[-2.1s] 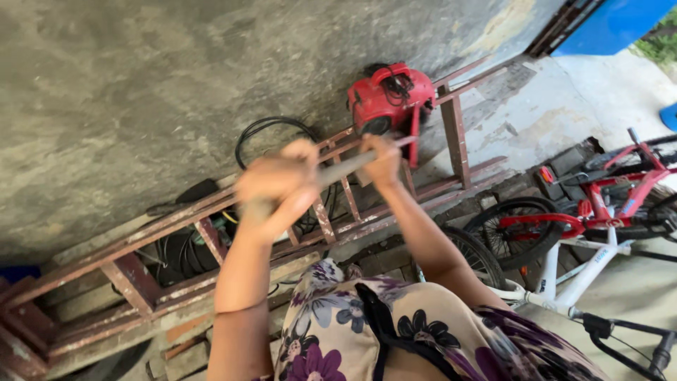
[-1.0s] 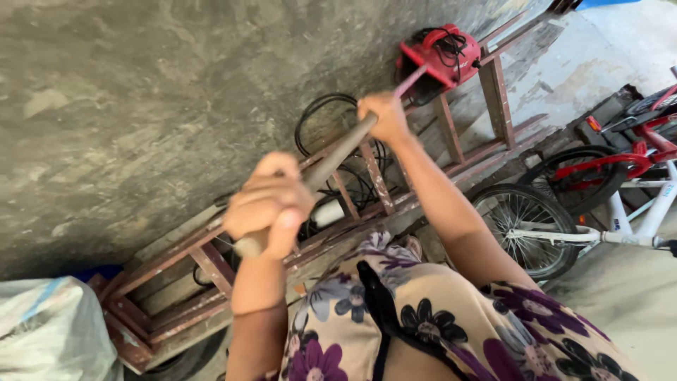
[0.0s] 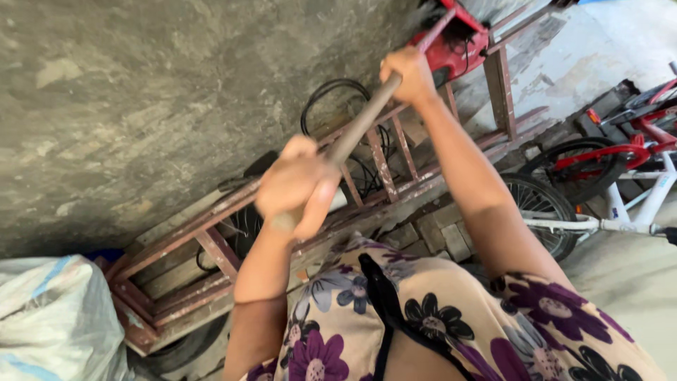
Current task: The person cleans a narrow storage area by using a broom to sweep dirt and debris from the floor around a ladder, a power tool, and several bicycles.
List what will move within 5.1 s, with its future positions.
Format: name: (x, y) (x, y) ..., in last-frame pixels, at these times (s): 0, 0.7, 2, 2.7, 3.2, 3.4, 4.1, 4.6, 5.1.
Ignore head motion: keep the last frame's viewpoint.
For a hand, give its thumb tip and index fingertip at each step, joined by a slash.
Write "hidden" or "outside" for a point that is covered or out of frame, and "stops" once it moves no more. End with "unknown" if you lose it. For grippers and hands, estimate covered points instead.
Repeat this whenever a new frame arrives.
broom with wooden handle and red head: (391, 85) (363, 125) (361, 127) (374, 117) (377, 110) (360, 119) (394, 109) (418, 128) (411, 141)
left hand: (325, 180)/(313, 202) (334, 150)/(321, 177) (333, 160)/(326, 183) (391, 219)/(361, 221) (386, 201)/(356, 202) (323, 181)/(310, 194) (284, 182)/(259, 197) (413, 207)/(367, 198) (386, 240)/(340, 228)
right hand: (382, 77)/(389, 79) (359, 120)/(362, 121) (355, 118)/(360, 119) (367, 113)/(375, 113) (366, 106)/(373, 107) (360, 121)/(363, 119) (388, 98)/(392, 109) (408, 115)/(413, 126) (402, 132)/(405, 141)

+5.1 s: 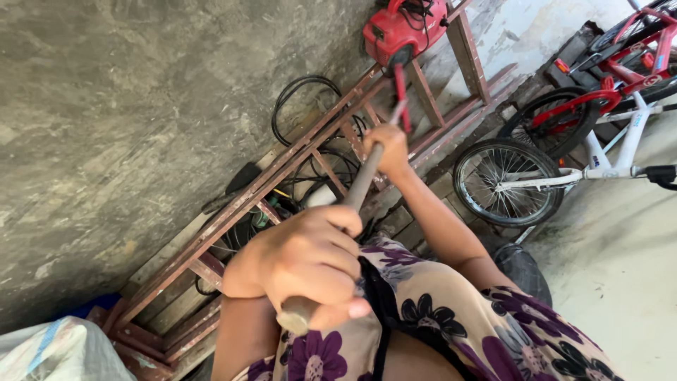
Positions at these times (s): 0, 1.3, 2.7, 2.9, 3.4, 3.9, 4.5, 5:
broom with wooden handle and red head: (377, 152) (419, 126) (452, 90) (446, 95) (466, 86) (459, 89) (462, 111) (426, 95)
left hand: (361, 288)/(311, 284) (428, 156)/(400, 171) (507, 87)/(491, 91) (476, 72)/(462, 82) outside outside (562, 34)/(543, 38) (642, 60)/(608, 56)
right hand: (370, 134)/(374, 143) (404, 126)/(410, 132) (422, 111)/(425, 112) (424, 114)/(427, 110) (434, 86)/(436, 82) (425, 87)/(429, 80) (438, 109)/(443, 99) (419, 98)/(423, 96)

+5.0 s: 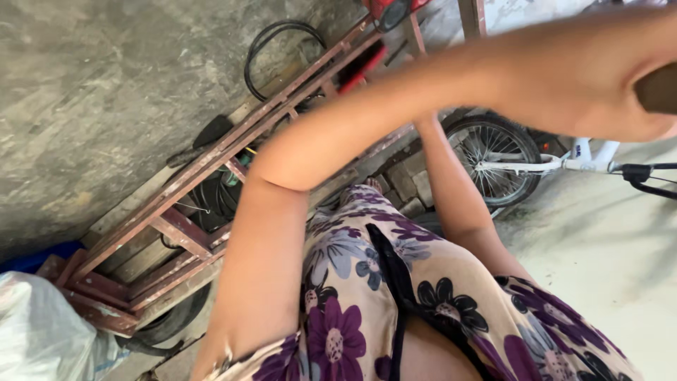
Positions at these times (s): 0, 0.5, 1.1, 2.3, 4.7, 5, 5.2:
broom with wooden handle and red head: (407, 70) (415, 116) (383, 113) (387, 119) (342, 139) (334, 122) (348, 131)
right hand: (406, 67)/(411, 64) (389, 112)/(396, 114) (366, 102)/(375, 103) (367, 107)/(374, 107) (324, 122)/(328, 116) (324, 116)/(328, 109) (332, 119)/(334, 110)

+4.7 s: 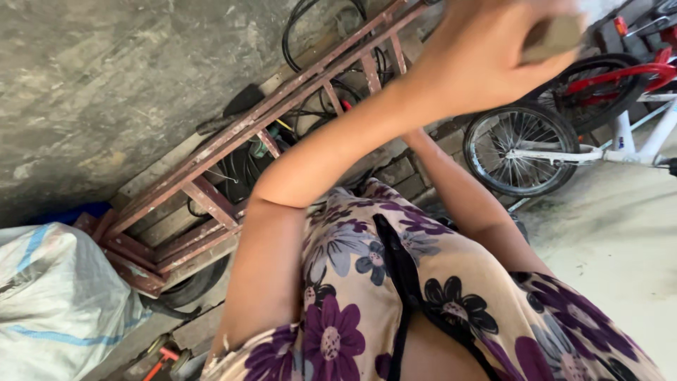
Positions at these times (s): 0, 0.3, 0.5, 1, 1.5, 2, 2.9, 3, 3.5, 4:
broom with wooden handle and red head: (413, 106) (409, 86) (421, 97) (456, 109) (557, 18) outside (606, 2) outside outside outside
left hand: (572, 58)/(558, 36) (654, 55)/(632, 28) (600, 56)/(573, 48) (526, 118)/(488, 123) outside/(592, 14) outside outside outside outside outside
right hand: (378, 93)/(382, 87) (379, 87)/(382, 79) (386, 91)/(389, 82) (421, 85)/(424, 83) (599, 24)/(548, 41) outside (551, 26)/(556, 29) (537, 30)/(541, 27) outside outside

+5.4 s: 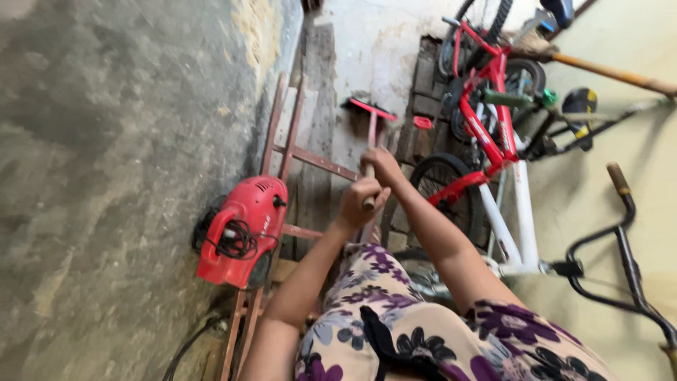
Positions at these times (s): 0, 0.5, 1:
broom with wooden handle and red head: (370, 167) (387, 98) (394, 36)
left hand: (385, 192)/(375, 198) (396, 116)/(391, 121) (408, 34)/(400, 45)
right hand: (364, 173)/(366, 169) (373, 109)/(381, 110) (383, 50)/(387, 53)

